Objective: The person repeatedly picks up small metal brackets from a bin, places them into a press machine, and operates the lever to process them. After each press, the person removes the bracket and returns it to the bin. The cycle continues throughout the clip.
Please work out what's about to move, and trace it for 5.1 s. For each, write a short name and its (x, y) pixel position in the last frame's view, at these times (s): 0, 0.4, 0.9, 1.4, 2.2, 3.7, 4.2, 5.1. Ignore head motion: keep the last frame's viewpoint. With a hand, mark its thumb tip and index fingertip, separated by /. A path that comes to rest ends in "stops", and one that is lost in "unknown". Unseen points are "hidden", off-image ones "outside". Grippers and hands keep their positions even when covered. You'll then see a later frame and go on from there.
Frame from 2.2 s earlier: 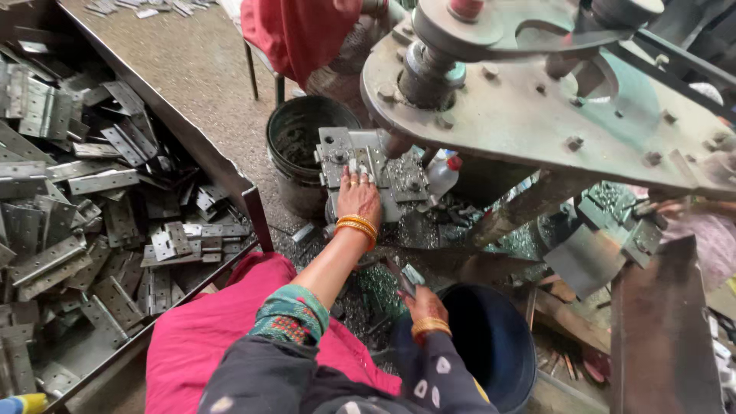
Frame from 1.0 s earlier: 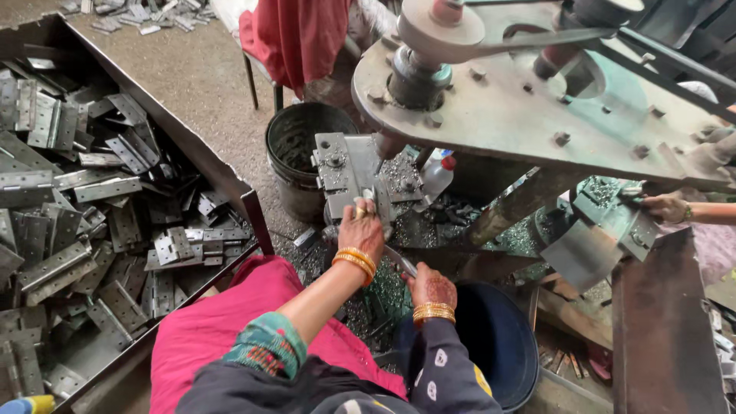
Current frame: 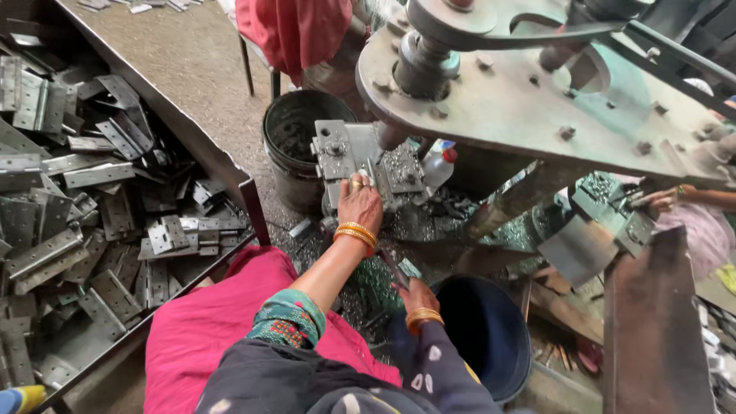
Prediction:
metal machine lever handle: (397, 273) (398, 273) (403, 272) (414, 282) (415, 280) (401, 276) (399, 276) (399, 269)
steel hinge: (368, 181) (367, 169) (366, 158) (366, 149) (366, 149) (366, 149) (366, 149) hidden
steel hinge: hidden hidden hidden hidden (200, 237) (373, 175) (374, 167) (370, 141)
left hand: (372, 197)/(369, 188) (369, 188)/(367, 179) (366, 191)/(366, 176) (328, 211)/(323, 204) (193, 245)/(200, 236) (379, 199)/(372, 198) (376, 189)/(371, 178) (369, 171)/(366, 162)
right hand: (398, 286)/(411, 285) (401, 289)/(414, 285) (403, 290)/(417, 289) (412, 294)/(427, 290) (396, 284)/(406, 275) (401, 284)/(411, 281) stops

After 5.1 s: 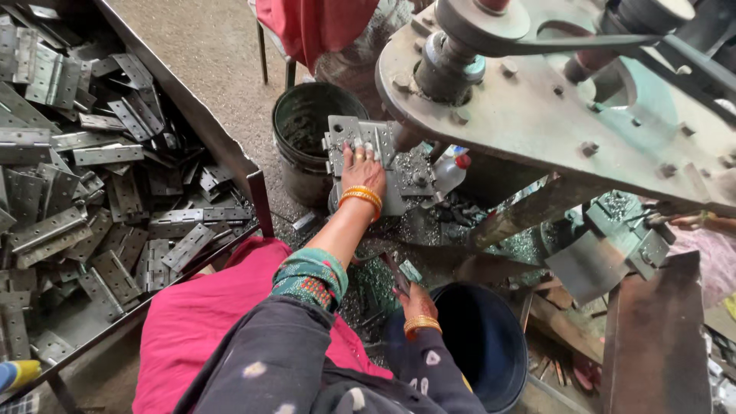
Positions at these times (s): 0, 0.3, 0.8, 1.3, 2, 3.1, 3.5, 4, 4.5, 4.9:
metal machine lever handle: (398, 276) (403, 268) (406, 268) (400, 279) (405, 272) (412, 288) (413, 283) (411, 285) (413, 271) (409, 263)
steel hinge: hidden (392, 213) (390, 199) (381, 181) (376, 162) (374, 150) stops
steel hinge: hidden hidden hidden hidden hidden (185, 230) (192, 250) (283, 225) (389, 197) (387, 188)
left hand: (374, 176)/(372, 166) (383, 225)/(386, 215) (381, 223)/(380, 217) (385, 202)/(381, 199) (373, 194)/(370, 192) (222, 234)/(201, 217) (209, 259)/(189, 250) (280, 230)/(278, 220) (400, 229)/(395, 212) (390, 215)/(378, 211)
right hand: (398, 296)/(409, 290) (404, 282)/(418, 281) (407, 283)/(421, 285) (397, 291)/(409, 288) (404, 294)/(417, 297) (409, 302)/(422, 300) (405, 298)/(420, 298) (403, 294)/(417, 294) (412, 282)/(426, 282) (412, 278)/(427, 277)

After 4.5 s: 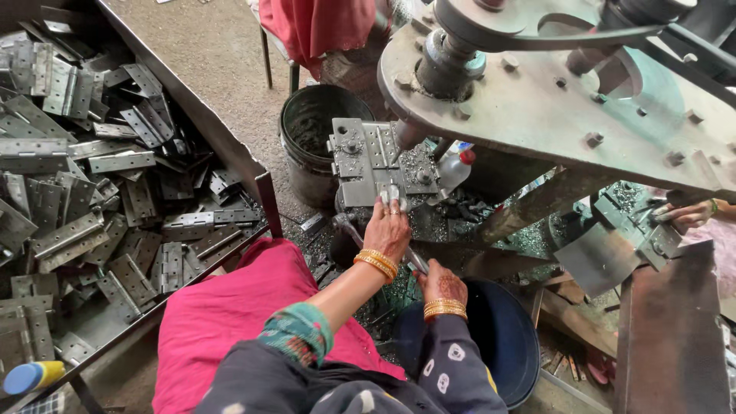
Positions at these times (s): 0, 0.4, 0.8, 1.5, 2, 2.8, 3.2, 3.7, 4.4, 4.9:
metal machine lever handle: (416, 261) (412, 253) (411, 253) (408, 249) (403, 268) (405, 277) (406, 260) (409, 260) (407, 267) (405, 269)
steel hinge: (390, 187) (388, 179) (387, 164) (386, 164) (380, 160) (378, 148) hidden hidden hidden hidden
steel hinge: hidden hidden hidden hidden hidden hidden (388, 207) (388, 183) (383, 173) (385, 171)
left hand: (402, 219)/(397, 202) (392, 205)/(379, 202) (392, 190)/(383, 201) (387, 195)/(376, 196) (383, 184)/(378, 170) (379, 162)/(371, 147) (378, 221)/(381, 209) (391, 202)/(387, 190) (387, 186)/(378, 172) (387, 191)/(380, 182)
right hand: (416, 272)/(430, 271) (416, 268)/(430, 267) (413, 272)/(424, 267) (409, 269)/(423, 271) (406, 278)/(417, 274) (411, 286)/(417, 276) (411, 272)/(423, 275) (411, 274)/(423, 273) (404, 277)/(418, 279) (402, 277)/(415, 276)

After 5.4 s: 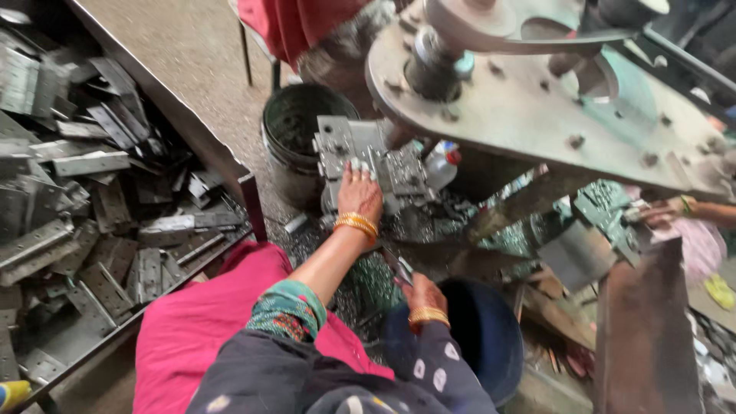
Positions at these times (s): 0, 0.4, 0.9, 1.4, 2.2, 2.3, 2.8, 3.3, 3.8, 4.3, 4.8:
steel hinge: (371, 168) (373, 169) (370, 155) (359, 132) (362, 139) (362, 139) (362, 139) (362, 139) (362, 139) (362, 139) hidden
steel hinge: hidden hidden hidden hidden (163, 235) (171, 229) (368, 184) (369, 181) (369, 171) (370, 161) (365, 141)
left hand: (373, 189)/(368, 176) (372, 189)/(369, 177) (370, 182)/(364, 167) (364, 172)/(356, 158) (194, 247)/(185, 234) (207, 250)/(199, 239) (363, 190)/(355, 167) (374, 194)/(364, 178) (377, 187)/(367, 175) (370, 183)/(364, 176) (367, 172)/(360, 159)
right hand: (405, 285)/(414, 274) (393, 286)/(404, 284) (398, 277)/(412, 282) (398, 277)/(409, 276) (396, 288)/(412, 284) (393, 288)/(408, 279) (401, 283)/(407, 269) (406, 267)/(417, 264) (404, 282)/(412, 276) stops

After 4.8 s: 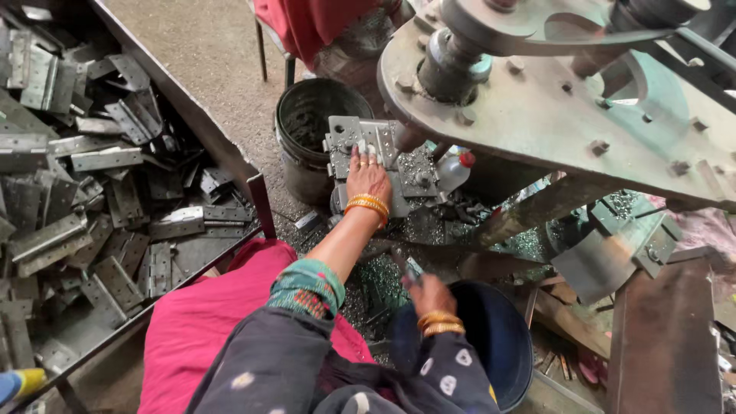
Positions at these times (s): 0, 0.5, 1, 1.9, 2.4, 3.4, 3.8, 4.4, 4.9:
metal machine lever handle: (407, 268) (416, 253) (410, 253) (404, 268) (400, 274) (402, 267) (411, 283) (412, 281) (451, 241)
steel hinge: hidden (395, 201) (390, 189) (387, 174) (378, 178) (370, 147) (376, 152) stops
steel hinge: hidden hidden hidden hidden hidden hidden (161, 248) (197, 217) (245, 234)
left hand: (379, 175)/(372, 161) (384, 219)/(387, 208) (384, 214)/(381, 202) (390, 198)/(383, 180) (387, 201)/(379, 191) (376, 183)/(370, 169) (344, 206)/(342, 195) (209, 216)/(209, 216) (270, 233)/(266, 221)
right hand: (411, 284)/(422, 280) (416, 267)/(430, 264) (411, 268)/(426, 267) (402, 284)/(415, 288) (401, 285)/(414, 292) (405, 290)/(415, 290) (404, 295)/(419, 293) (404, 290)/(417, 290) (399, 267)/(409, 250)

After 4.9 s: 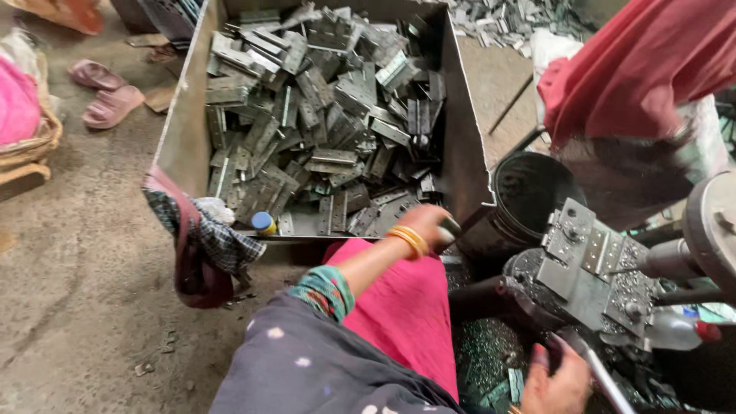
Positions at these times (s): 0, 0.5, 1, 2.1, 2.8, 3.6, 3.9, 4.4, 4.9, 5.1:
metal machine lever handle: (600, 374) (600, 374) (587, 321) (511, 345) (517, 359) (515, 356) (530, 359) (551, 363) (539, 339) (514, 351)
steel hinge: (449, 228) (530, 317) (588, 276) (604, 251) (607, 249) (617, 234) (613, 238) hidden hidden hidden
left hand: (448, 239)/(450, 228) (516, 331)/(518, 316) (563, 265)/(563, 253) (569, 277)/(566, 263) (576, 263)/(581, 244) (580, 257)/(586, 238) (567, 265)/(570, 253) (581, 289)/(571, 288) (569, 279)/(568, 260) (570, 279)/(573, 259)
right hand: (533, 352)/(551, 346) (510, 352)/(503, 339) (599, 335)/(624, 328) (512, 357)/(519, 366) (518, 360)/(523, 371) (512, 366)/(518, 379) (526, 365)/(533, 370) (589, 366)/(589, 369) (547, 355)/(555, 361) (508, 358)/(513, 368)

